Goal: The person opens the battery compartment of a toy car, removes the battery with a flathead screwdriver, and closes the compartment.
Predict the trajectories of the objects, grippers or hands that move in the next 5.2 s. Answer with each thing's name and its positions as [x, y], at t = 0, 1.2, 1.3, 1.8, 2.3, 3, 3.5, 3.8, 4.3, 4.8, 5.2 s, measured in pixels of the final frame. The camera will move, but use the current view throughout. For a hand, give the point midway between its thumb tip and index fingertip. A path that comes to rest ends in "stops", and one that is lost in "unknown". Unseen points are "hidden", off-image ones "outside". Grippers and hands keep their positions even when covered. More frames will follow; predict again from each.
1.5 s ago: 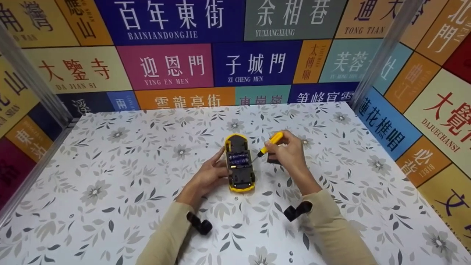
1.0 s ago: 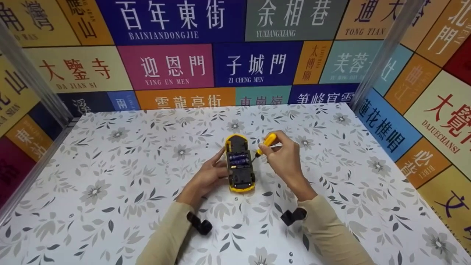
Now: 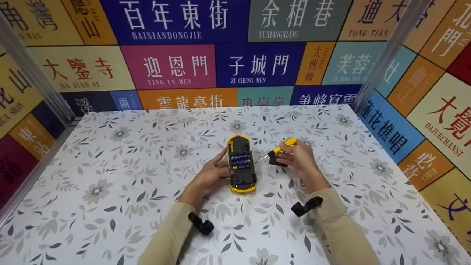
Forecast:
yellow toy car: [241, 163] [241, 164] [242, 164] [243, 165] [244, 161] [249, 166] [249, 166] [251, 158] [254, 147] [252, 147] [249, 149]
yellow-handled screwdriver: [277, 151] [314, 158] [313, 161] [304, 164] stops
purple battery: [240, 158] [241, 157] [241, 158] [243, 158] [245, 154] [251, 158] [252, 160] [256, 152] [257, 144] [255, 144] [253, 146]
purple battery: [241, 163] [241, 163] [241, 162] [243, 163] [244, 158] [250, 163] [250, 164] [252, 155] [253, 145] [250, 145] [248, 147]
black and gold battery: [241, 167] [241, 168] [242, 168] [243, 168] [243, 162] [247, 167] [247, 168] [248, 158] [248, 147] [246, 147] [244, 148]
left hand: [234, 157] [236, 157] [235, 157] [236, 157] [237, 153] [242, 156] [241, 154] [236, 147] [233, 147] [230, 146] [228, 147]
right hand: [286, 140] [316, 150] [315, 150] [309, 143] [287, 135] [275, 138] [274, 139] [281, 136] [287, 133] [283, 136] [282, 137]

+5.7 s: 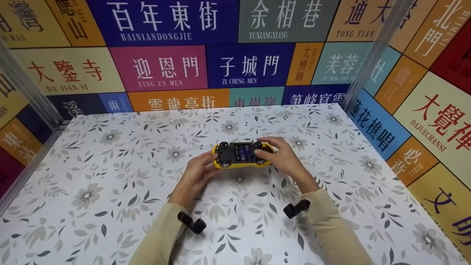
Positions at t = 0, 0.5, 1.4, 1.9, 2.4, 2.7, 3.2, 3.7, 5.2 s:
purple battery: [247, 152] [249, 155] [246, 155] [248, 158] [247, 158] [246, 158] [247, 160] [251, 161] [272, 132]
right hand: [262, 142] [255, 152] [252, 149] [256, 149] [251, 150] [250, 155] [253, 154] [257, 155] [282, 128]

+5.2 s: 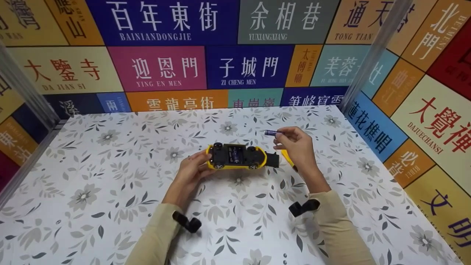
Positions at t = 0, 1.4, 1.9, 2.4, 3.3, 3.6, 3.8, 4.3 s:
yellow toy car: [236, 156] [235, 154] [234, 155] [232, 159] [232, 164] stops
purple battery: [272, 133] [282, 164] [282, 171] stops
purple battery: [236, 155] [234, 152] [233, 153] [231, 157] [233, 163] stops
black and gold battery: [231, 155] [229, 152] [229, 153] [227, 156] [228, 163] stops
right hand: [282, 129] [286, 154] [285, 161] [283, 152] [238, 157] stops

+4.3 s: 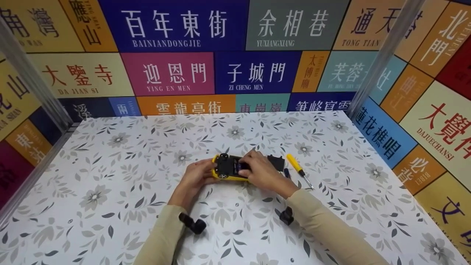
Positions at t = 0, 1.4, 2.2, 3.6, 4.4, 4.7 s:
purple battery: [240, 167] [257, 163] [284, 154] [292, 173] stops
right hand: [243, 163] [256, 159] [287, 146] [296, 163] [296, 158] [290, 158]

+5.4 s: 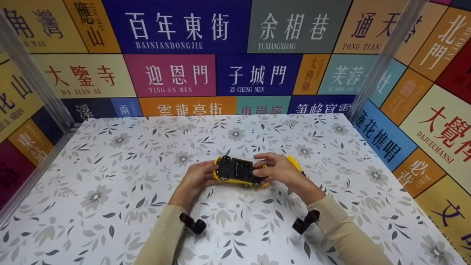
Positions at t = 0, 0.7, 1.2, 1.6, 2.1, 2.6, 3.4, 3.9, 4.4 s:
black and gold battery: [237, 169] [238, 169] [237, 167] [237, 169] [238, 172] [238, 171] [248, 156] [277, 150] [297, 165]
right hand: [258, 161] [242, 165] [241, 165] [242, 162] [243, 169] [241, 170] [247, 150] [282, 140] [299, 156]

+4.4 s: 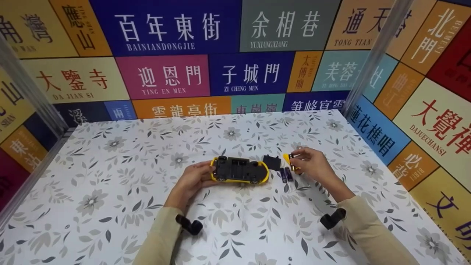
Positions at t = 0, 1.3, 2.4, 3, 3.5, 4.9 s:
yellow toy car: [240, 170] [239, 170] [236, 148] [239, 148] [235, 153] [222, 161]
black and gold battery: [292, 162] [291, 177] hidden hidden hidden [294, 176]
left hand: [220, 162] [220, 161] [215, 149] [226, 152] [231, 157] [221, 164]
right hand: [295, 154] [294, 164] [265, 146] [264, 135] [254, 134] [272, 148]

